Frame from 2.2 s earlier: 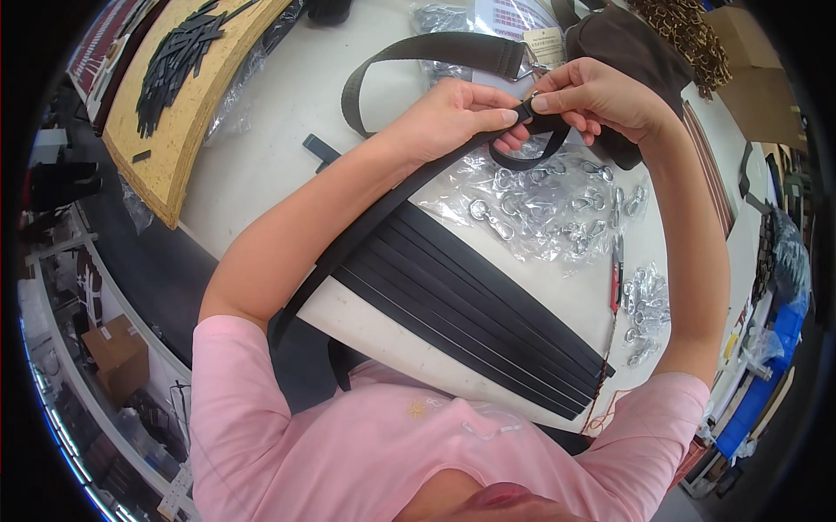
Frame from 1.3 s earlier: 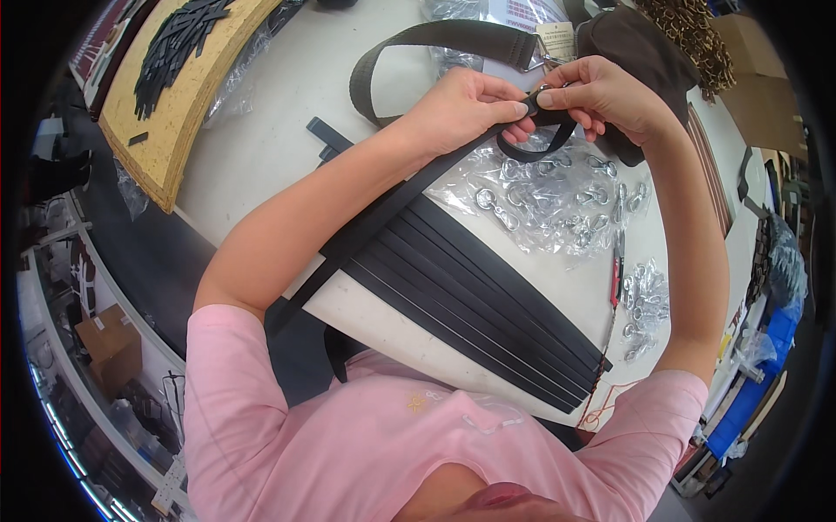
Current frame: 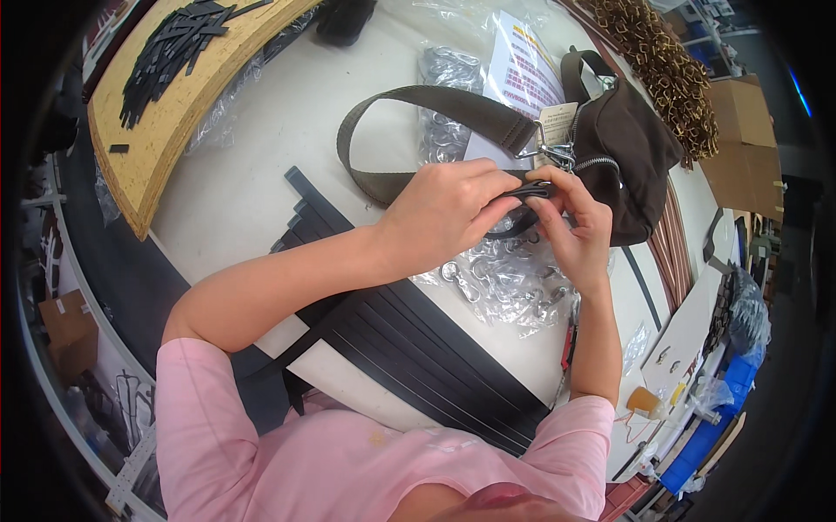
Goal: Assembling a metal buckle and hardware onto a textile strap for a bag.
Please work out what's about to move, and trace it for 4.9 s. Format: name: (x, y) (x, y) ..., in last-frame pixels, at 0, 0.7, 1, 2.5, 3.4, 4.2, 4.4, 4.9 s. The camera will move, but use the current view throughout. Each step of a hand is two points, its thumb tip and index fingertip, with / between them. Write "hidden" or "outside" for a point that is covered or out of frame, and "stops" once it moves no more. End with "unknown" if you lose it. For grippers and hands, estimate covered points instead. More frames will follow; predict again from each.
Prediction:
black strap with metal buckle: (529, 191) (530, 189) (527, 187) (525, 188) (527, 187) (512, 181) stops
left hand: (508, 205)/(512, 189) (507, 203)/(517, 183) (507, 200)/(515, 184) (502, 197)/(512, 182) (506, 197)/(515, 182) (505, 183)/(511, 187) stops
right hand: (529, 203)/(531, 173) (525, 200)/(532, 172) (524, 199)/(530, 172) (521, 200)/(528, 174) (524, 198)/(529, 173) (525, 179)/(525, 181) stops

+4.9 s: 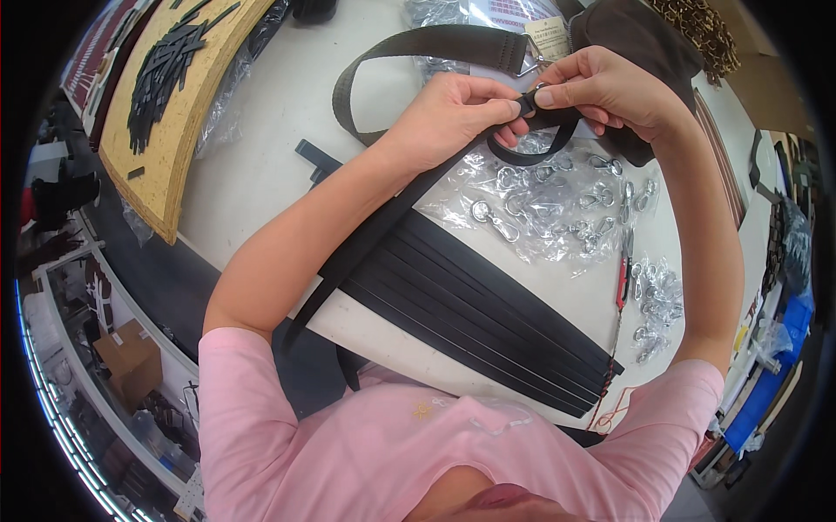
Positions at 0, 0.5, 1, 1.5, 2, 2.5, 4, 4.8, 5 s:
black strap with metal buckle: (528, 104) (526, 104) (526, 105) (528, 108) (542, 109) stops
left hand: (516, 105)/(528, 114) (517, 107)/(527, 112) (518, 107)/(525, 110) (518, 110)/(524, 112) (527, 122)/(525, 114) (525, 124)/(524, 109) (508, 120)/(525, 103) (513, 121)/(525, 102) (517, 123)/(529, 104)
right hand: (539, 98)/(536, 100) (535, 96)/(541, 103) (534, 98)/(539, 100) (535, 105)/(533, 100) (544, 119)/(542, 106) (554, 128)/(543, 94) (547, 125)/(544, 93) stops

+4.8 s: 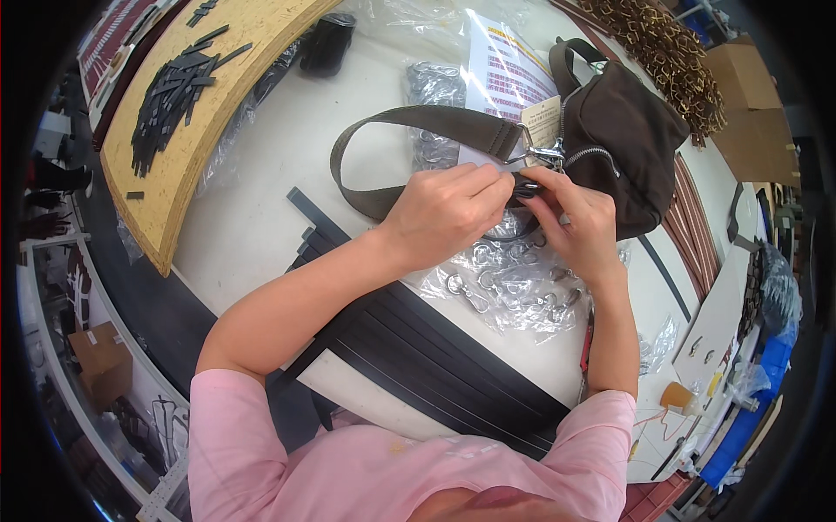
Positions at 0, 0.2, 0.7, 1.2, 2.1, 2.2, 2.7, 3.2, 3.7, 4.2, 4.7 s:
left hand: (495, 199)/(508, 184) (498, 202)/(511, 186) (497, 197)/(510, 183) (498, 195)/(509, 181) (504, 192)/(510, 179) (503, 191)/(507, 178) (499, 184)/(505, 173) (507, 193)/(508, 176) (508, 187)/(507, 175) (505, 189)/(505, 174) (502, 199)/(508, 183)

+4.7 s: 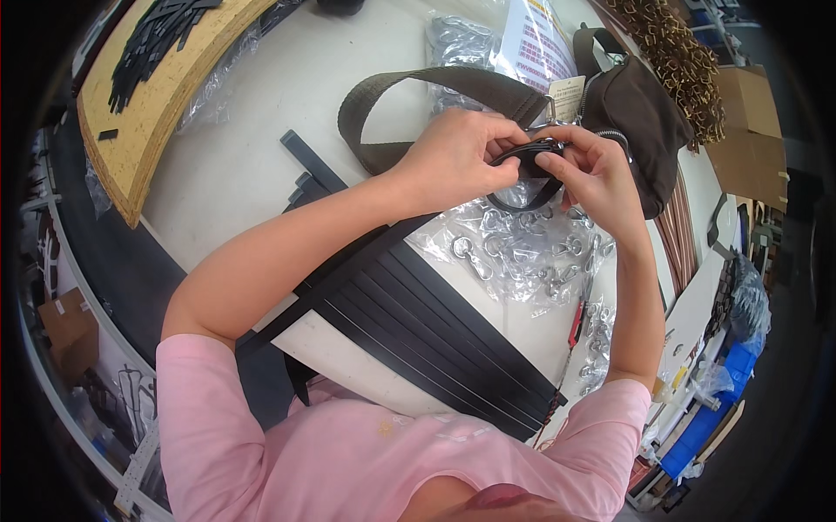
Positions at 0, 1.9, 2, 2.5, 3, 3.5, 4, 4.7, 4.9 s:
right hand: (540, 160)/(534, 143) (542, 152)/(542, 156) (543, 152)/(541, 155) (544, 154)/(537, 147) (557, 149)/(541, 144) (544, 143)/(537, 141) stops

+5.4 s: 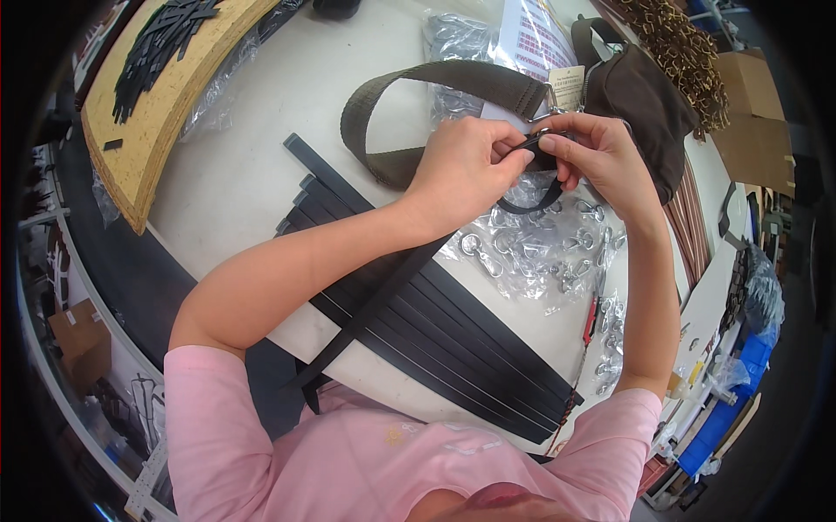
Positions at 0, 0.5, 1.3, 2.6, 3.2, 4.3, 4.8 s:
left hand: (525, 158)/(520, 159) (523, 161)/(518, 157) (521, 156)/(519, 154) (523, 157)/(522, 155) (516, 155)/(519, 149) (523, 152)/(521, 147) (520, 153)/(520, 141)
right hand: (543, 140)/(535, 135) (541, 142)/(533, 137) (545, 143)/(540, 134) (551, 149)/(553, 143) (542, 145)/(546, 143) (543, 138)/(543, 135) unknown

